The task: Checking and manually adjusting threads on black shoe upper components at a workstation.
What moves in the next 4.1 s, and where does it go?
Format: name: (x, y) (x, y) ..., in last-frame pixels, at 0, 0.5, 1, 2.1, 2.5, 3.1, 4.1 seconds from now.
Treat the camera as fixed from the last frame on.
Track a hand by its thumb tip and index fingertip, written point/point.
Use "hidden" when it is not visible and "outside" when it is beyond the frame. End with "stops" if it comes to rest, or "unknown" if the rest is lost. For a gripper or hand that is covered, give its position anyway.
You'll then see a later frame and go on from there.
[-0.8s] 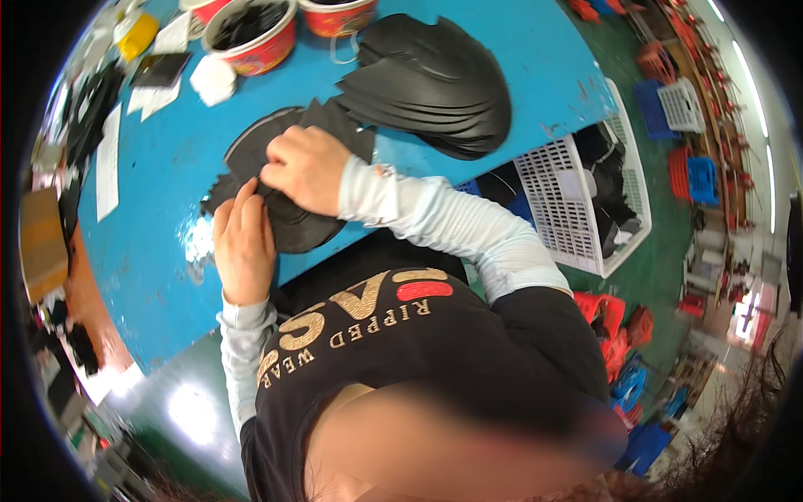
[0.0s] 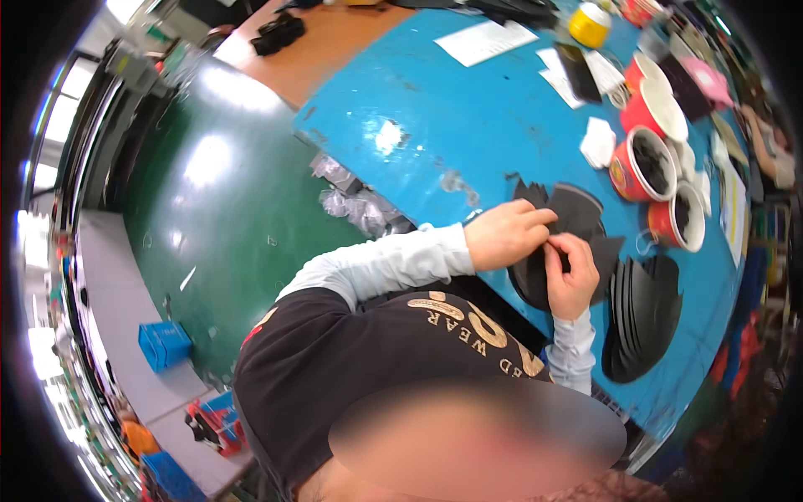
black shoe upper: (567, 245) (567, 245) (567, 245) (567, 245) (567, 245) (553, 242) (655, 298)
left hand: (533, 243)/(540, 236) (526, 246)/(537, 236) (522, 246)/(538, 239) (516, 235)/(543, 225) (515, 231)/(542, 223) (522, 238)/(541, 230) (542, 254)/(556, 246)
right hand: (550, 244)/(556, 236) (560, 253)/(568, 251) (562, 230)/(565, 230) (559, 245)/(554, 234) (560, 244)/(554, 231) (561, 268)/(601, 264) (617, 313)/(661, 301)

